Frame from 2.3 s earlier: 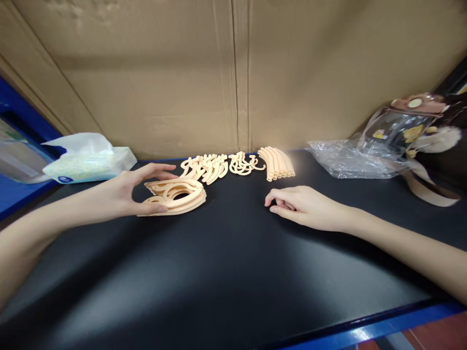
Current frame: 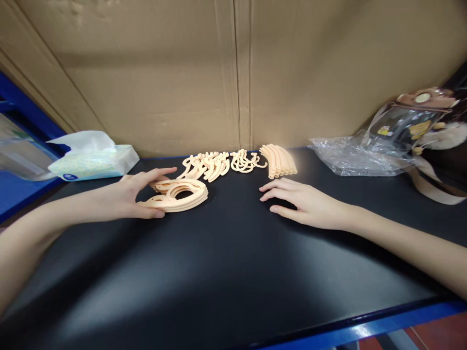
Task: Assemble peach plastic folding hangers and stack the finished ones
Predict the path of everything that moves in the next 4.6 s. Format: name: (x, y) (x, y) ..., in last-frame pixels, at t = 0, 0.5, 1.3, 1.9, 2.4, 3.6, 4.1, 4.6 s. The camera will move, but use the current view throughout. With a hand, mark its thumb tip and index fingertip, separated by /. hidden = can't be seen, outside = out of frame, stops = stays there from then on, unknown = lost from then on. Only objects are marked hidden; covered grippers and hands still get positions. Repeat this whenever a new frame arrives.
left hand: (168, 209)/(174, 169) (168, 211)/(174, 167) (251, 222)/(253, 199) stops
right hand: (273, 209)/(263, 204) (273, 209)/(263, 204) (273, 209)/(262, 203) (279, 148)/(294, 140) unknown

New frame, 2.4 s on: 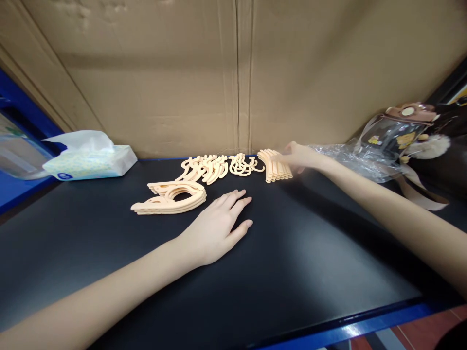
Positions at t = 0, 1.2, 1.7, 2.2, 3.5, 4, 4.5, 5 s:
long curved peach hanger arm: hidden hidden hidden hidden hidden hidden (288, 162) (277, 193)
long curved peach hanger arm: hidden hidden hidden hidden hidden hidden (291, 160) (277, 188)

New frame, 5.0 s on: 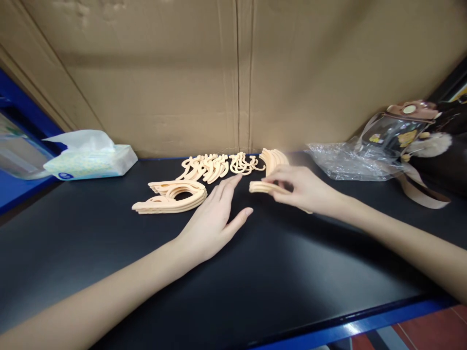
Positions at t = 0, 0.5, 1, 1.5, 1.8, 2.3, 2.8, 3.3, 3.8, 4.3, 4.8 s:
long curved peach hanger arm: (277, 192) (260, 212) (255, 221) (254, 223) (252, 227) stops
long curved peach hanger arm: (277, 187) (260, 208) (254, 216) (253, 218) (251, 221) stops
notched peach hanger connector: hidden hidden hidden hidden hidden hidden hidden (218, 168) (213, 168) (242, 177) (242, 201)
left hand: (251, 210)/(244, 177) (243, 216)/(245, 211) (234, 225)/(232, 223) (233, 229)/(231, 228) (232, 233)/(229, 229) (220, 170)/(203, 176) (216, 177)/(204, 175) (216, 178)/(207, 177) (212, 159)/(210, 162) (222, 178)/(221, 185) (231, 208)/(223, 210)
right hand: (273, 185)/(265, 182) (263, 215)/(259, 212) (269, 222)/(265, 224) (271, 227)/(266, 232) (270, 228)/(261, 231) (263, 232)/(249, 217) (263, 218)/(255, 215) (264, 217)/(257, 218) (266, 209)/(259, 210) (268, 198)/(262, 195) (261, 182)/(250, 180)

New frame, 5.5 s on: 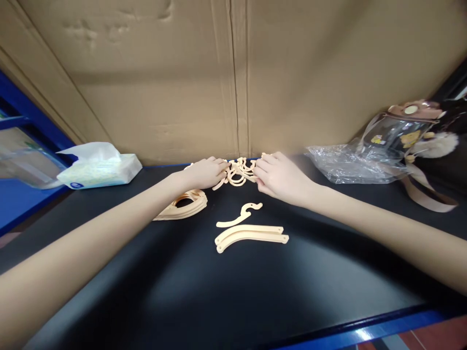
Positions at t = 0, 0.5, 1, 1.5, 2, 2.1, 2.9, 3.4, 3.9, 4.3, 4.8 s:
notched peach hanger connector: (242, 215) (242, 215) (243, 215) (237, 202) (235, 205) stops
notched peach hanger connector: (250, 175) (256, 182) (258, 179) (255, 199) (241, 200) (241, 199) (237, 201) stops
peach plastic hanger hook: hidden hidden hidden hidden hidden hidden hidden hidden (235, 175) (232, 174) (254, 182)
left hand: (226, 173)/(229, 169) (218, 171)/(224, 170) (238, 211)/(241, 215) (223, 205)/(233, 209) (232, 217)/(229, 211) (231, 217)/(227, 209) (230, 206)/(226, 208) (230, 207)/(227, 207) (224, 207)/(225, 208) (220, 205)/(220, 208) (222, 208)/(222, 211)
right hand: (257, 178)/(259, 177) (265, 185)/(268, 191) (263, 186)/(263, 186) (261, 202)/(259, 204) (246, 204)/(244, 199) (245, 203)/(244, 199) (246, 203)/(246, 203) (246, 201)/(245, 201) (234, 180)/(237, 181) (233, 179)/(237, 184) (258, 190)/(262, 193)

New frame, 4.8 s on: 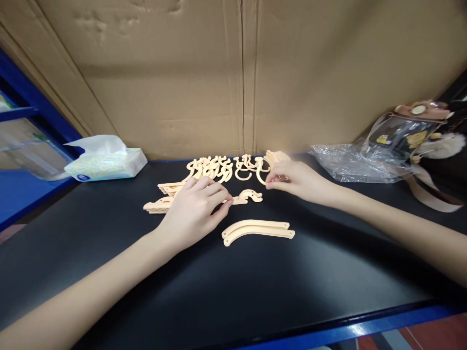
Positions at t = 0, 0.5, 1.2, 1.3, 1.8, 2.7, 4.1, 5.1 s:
long curved peach hanger arm: (258, 230) (258, 230) (259, 230) (259, 230) (263, 229) (270, 239) (233, 209) (236, 215)
long curved peach hanger arm: (255, 223) (255, 223) (255, 223) (255, 223) (261, 220) (264, 221) stops
peach plastic hanger hook: (260, 177) (286, 205) (284, 197) (284, 197) (283, 194) (283, 198) (281, 186) (269, 186)
left hand: (230, 201)/(229, 204) (233, 203)/(232, 206) (244, 234)/(252, 231) (244, 233)/(251, 230) (248, 238)/(258, 227) (253, 238)/(246, 237) (248, 207)/(247, 218) (255, 216)/(246, 224)
right hand: (266, 185)/(269, 188) (303, 206)/(300, 210) (292, 195)/(283, 197) (289, 200)/(281, 199) (290, 199)/(286, 199) (294, 199)/(296, 202) (281, 196)/(280, 197) (267, 197)/(263, 183)

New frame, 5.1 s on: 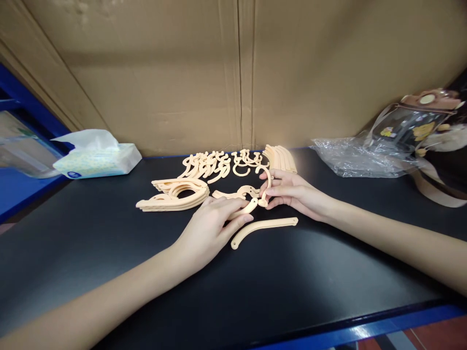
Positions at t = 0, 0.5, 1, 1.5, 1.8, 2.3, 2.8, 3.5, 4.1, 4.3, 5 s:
left hand: (252, 215)/(244, 223) (250, 215)/(248, 223) (249, 217)/(249, 222) (250, 219)/(248, 220) (250, 219)/(249, 217) (248, 215)/(246, 217) (250, 218)/(250, 216) (249, 218)/(249, 219) stops

